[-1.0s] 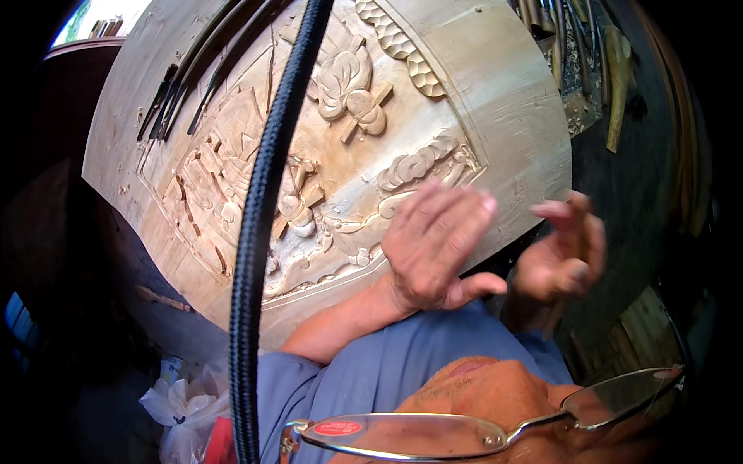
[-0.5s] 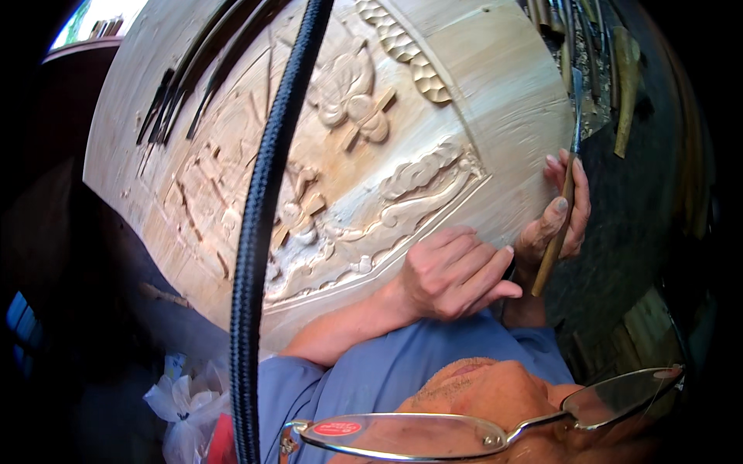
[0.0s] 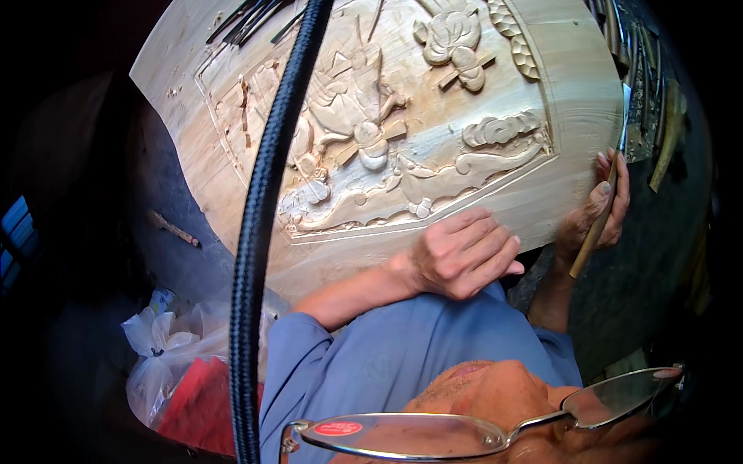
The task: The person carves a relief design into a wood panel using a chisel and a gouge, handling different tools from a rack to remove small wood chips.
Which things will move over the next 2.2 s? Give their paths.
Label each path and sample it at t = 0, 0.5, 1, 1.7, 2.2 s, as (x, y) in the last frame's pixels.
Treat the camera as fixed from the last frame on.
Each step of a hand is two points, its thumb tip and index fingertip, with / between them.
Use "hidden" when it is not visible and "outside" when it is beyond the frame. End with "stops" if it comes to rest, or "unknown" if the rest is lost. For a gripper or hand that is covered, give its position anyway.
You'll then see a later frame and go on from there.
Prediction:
wooden-handled carving chisel: (612, 182) (612, 182) (610, 145) (604, 51) hidden
left hand: (526, 264)/(519, 239) (521, 273)/(516, 253) (515, 240)/(510, 230) (517, 224)/(514, 221) (515, 223)/(508, 221)
right hand: (609, 186)/(620, 157) (608, 187)/(621, 160) (600, 136)/(612, 119) (616, 58)/(601, 32) (591, 28)/(596, 29)

